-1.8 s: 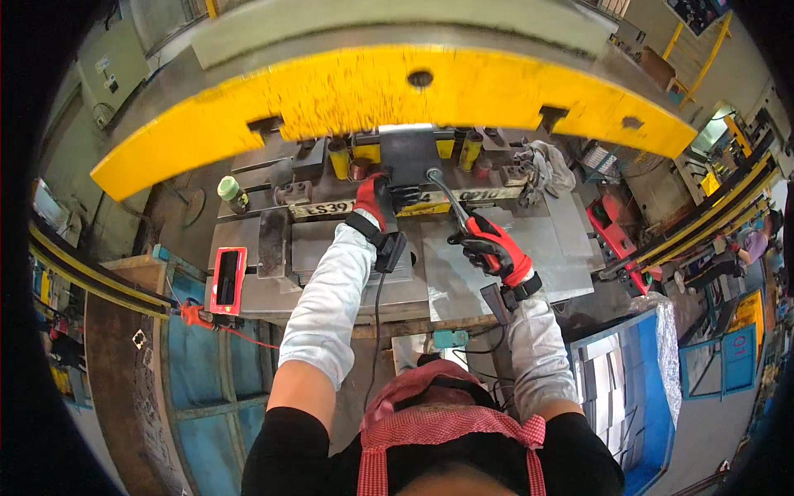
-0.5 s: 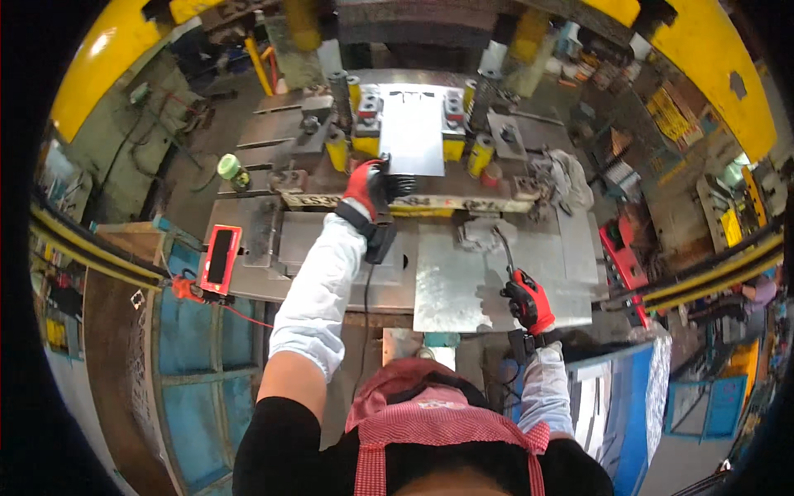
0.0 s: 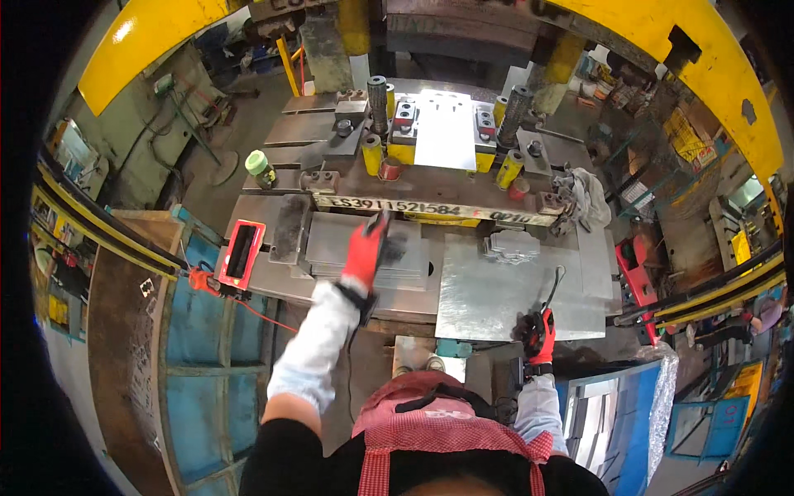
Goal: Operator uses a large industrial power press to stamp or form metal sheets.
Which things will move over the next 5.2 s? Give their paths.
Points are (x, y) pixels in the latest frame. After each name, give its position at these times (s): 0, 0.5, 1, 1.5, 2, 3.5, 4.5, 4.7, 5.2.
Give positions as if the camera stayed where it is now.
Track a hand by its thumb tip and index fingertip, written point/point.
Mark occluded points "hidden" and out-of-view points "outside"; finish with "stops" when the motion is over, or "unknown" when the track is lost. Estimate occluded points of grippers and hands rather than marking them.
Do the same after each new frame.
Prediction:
red-handled metal pickup tool: (548, 301) (547, 307) (547, 303) (545, 303) (547, 302) (546, 269) (475, 157) (473, 152) (545, 296)
rectangular metal sheet: (445, 130) (445, 130) (445, 130) (445, 130) (445, 130) (414, 150) (441, 153) (440, 147) (440, 144)
left hand: (375, 220)/(382, 225) (355, 325)/(350, 305) (352, 321)/(348, 303) (352, 321)/(349, 303) (351, 321)/(349, 303) (397, 179)/(397, 170) (418, 195)/(448, 207) (419, 182)/(443, 187) (421, 181)/(447, 186)
right hand: (541, 311)/(536, 313) (544, 310)/(537, 312) (539, 310)/(539, 315) (541, 309)/(537, 314) (539, 311)/(538, 314) (542, 298)/(546, 276) (486, 175)/(477, 167) (475, 168)/(469, 162) (537, 301)/(537, 298)

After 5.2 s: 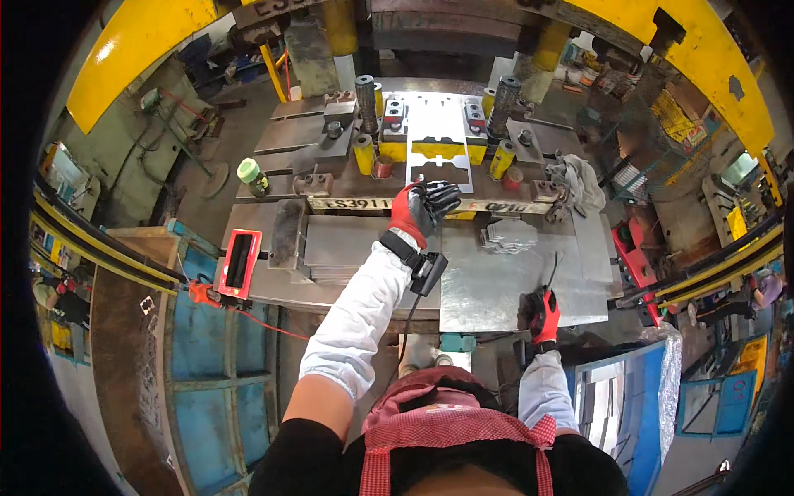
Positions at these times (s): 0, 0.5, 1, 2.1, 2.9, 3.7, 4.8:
red-handled metal pickup tool: (548, 285) (554, 288) (555, 288) (560, 273) (540, 282) (467, 265) (504, 234)
rectangular metal sheet: (438, 140) (438, 139) (437, 139) (439, 141) (263, 342) hidden hidden
rectangular metal sheet: hidden hidden hidden hidden hidden (360, 246) (448, 151)
left hand: (422, 176)/(447, 181) (417, 176)/(444, 180) (416, 177)/(443, 181) (416, 175)/(437, 181) (250, 403)/(255, 388) (333, 346)/(344, 341) (412, 169)/(421, 169)
right hand: (541, 290)/(540, 288) (547, 293)/(545, 296) (547, 292)/(543, 298) (547, 284)/(551, 273) (544, 305)/(536, 285) (478, 289)/(470, 266) (511, 271)/(501, 251)

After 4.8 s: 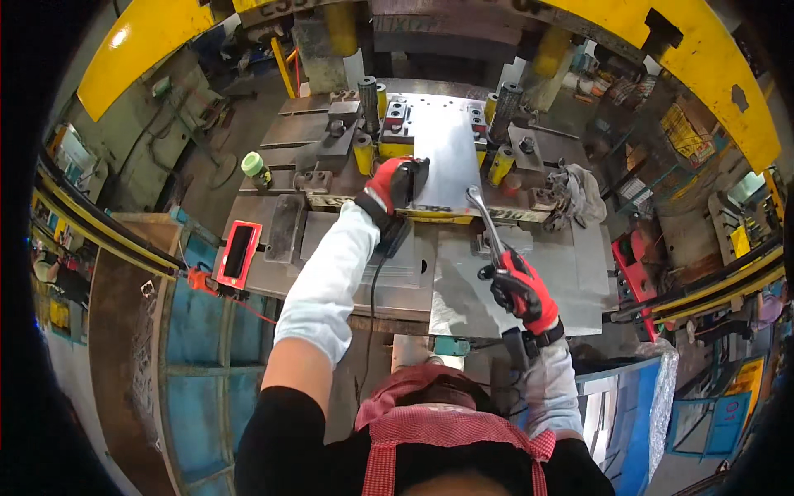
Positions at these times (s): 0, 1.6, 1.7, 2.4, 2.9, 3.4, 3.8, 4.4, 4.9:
red-handled metal pickup tool: (495, 241) (477, 227) (479, 227) (477, 231) (468, 185) (530, 226) (522, 264) (542, 296) (544, 296)
rectangular metal sheet: (445, 155) (432, 146) (435, 147) (433, 146) (433, 148) (430, 159) (437, 132) stops
notched stamped metal piece: hidden hidden hidden hidden hidden (502, 171) (505, 237) hidden hidden
left hand: (408, 172)/(418, 173) (411, 177)/(420, 181) (411, 177)/(421, 181) (407, 173)/(416, 181) (403, 174)/(415, 177) (402, 181)/(417, 186) (411, 151)/(425, 156) (361, 314)/(358, 291) (359, 316)/(358, 298)
right hand: (500, 278)/(492, 257) (487, 248)/(484, 243) (487, 248)/(484, 243) (486, 253)/(475, 240) (475, 202)/(467, 196) (530, 250)/(528, 229) (526, 276)/(520, 282) (536, 304)/(534, 310) (539, 303)/(535, 308)

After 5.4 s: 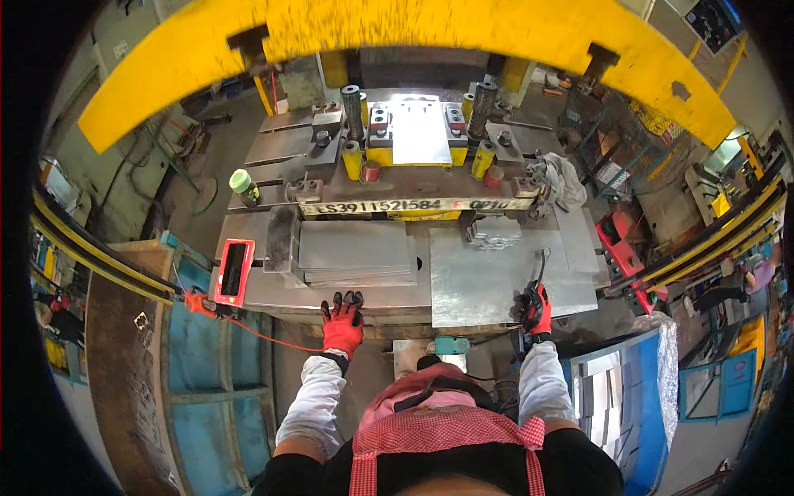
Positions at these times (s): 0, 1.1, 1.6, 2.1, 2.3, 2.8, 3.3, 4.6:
red-handled metal pickup tool: (540, 279) (544, 273) (451, 138) (524, 256) (525, 251) (443, 265) (452, 146) (543, 273)
rectangular metal sheet: (419, 131) (419, 131) (419, 131) (411, 131) (412, 140) (410, 254) (428, 151) (420, 145)
notched stamped metal piece: hidden hidden (429, 111) (496, 223) hidden hidden hidden hidden
left hand: (361, 320)/(356, 304) (362, 318)/(358, 300) (412, 253)/(405, 247) (406, 153)/(418, 150) (405, 179)/(403, 176) (378, 212)/(383, 200) (399, 205)/(422, 205) (404, 180)/(431, 181)
right hand: (535, 287)/(530, 292) (535, 284)/(538, 273) (454, 136)/(444, 136) (527, 275)/(522, 263) (527, 273)/(525, 261) (479, 299)/(466, 251) (467, 159)/(457, 157) (532, 285)/(531, 287)

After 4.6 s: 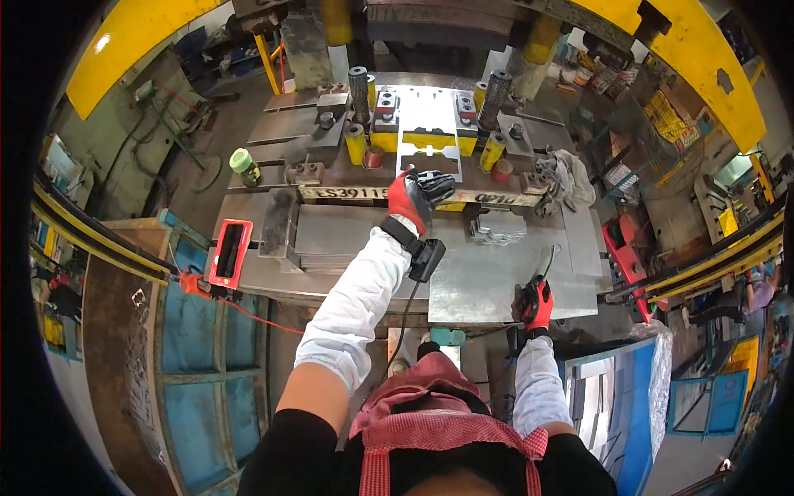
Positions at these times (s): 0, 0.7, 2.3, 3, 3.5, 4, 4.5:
red-handled metal pickup tool: (546, 274) (546, 273) (453, 137) (540, 270) (531, 261) (561, 259) (559, 273)
rectangular metal sheet: (428, 133) (428, 127) (417, 140) (129, 393) hidden hidden hidden
notched stamped metal piece: hidden hidden (421, 122) (466, 179) (498, 226) hidden hidden
left hand: (410, 168)/(438, 170) (408, 166)/(436, 172) (390, 179)/(404, 175) (172, 444)/(163, 432) (338, 294)/(337, 282) (411, 301)/(415, 281) (425, 292)/(427, 274)
right hand: (534, 285)/(533, 287) (530, 285)/(533, 281) (468, 137)/(460, 136) (540, 275)/(534, 268) (535, 276)/(536, 276) (556, 272)/(548, 265) (548, 288)/(552, 288)

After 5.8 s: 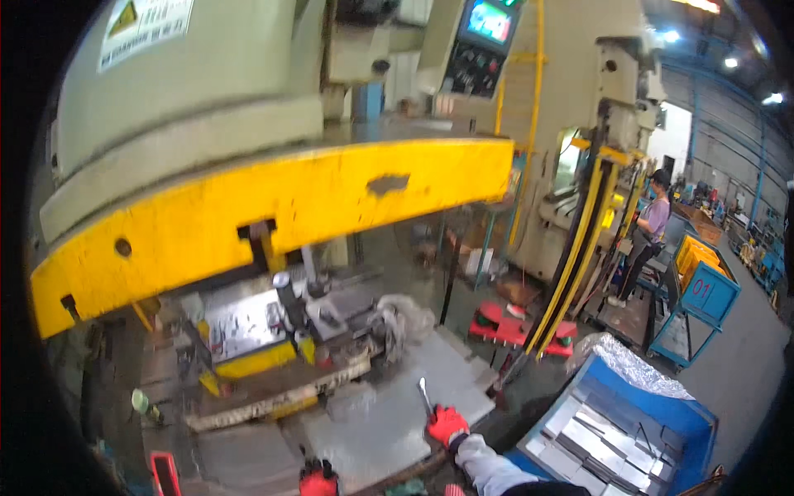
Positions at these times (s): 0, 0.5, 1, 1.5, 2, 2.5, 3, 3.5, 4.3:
stack of stamped metal parts: (351, 403) (351, 403) (351, 403) (355, 395) (353, 409) (344, 434) (336, 457) (341, 462) (327, 480)
left hand: (333, 474)/(326, 462) (335, 472)/(327, 461) (341, 441)/(314, 422) (348, 420)/(330, 395) (348, 429)/(331, 406) (341, 453)/(320, 433) (334, 475)/(313, 458) (334, 474)/(319, 457) (320, 488)/(319, 480)
right hand: (430, 420)/(439, 408) (438, 412)/(445, 398) (427, 397)/(439, 375) (376, 383)/(377, 376) (371, 386)/(372, 381) (361, 414)/(360, 403) (349, 432)/(345, 421) (345, 438)/(343, 429) (328, 462)/(327, 447)

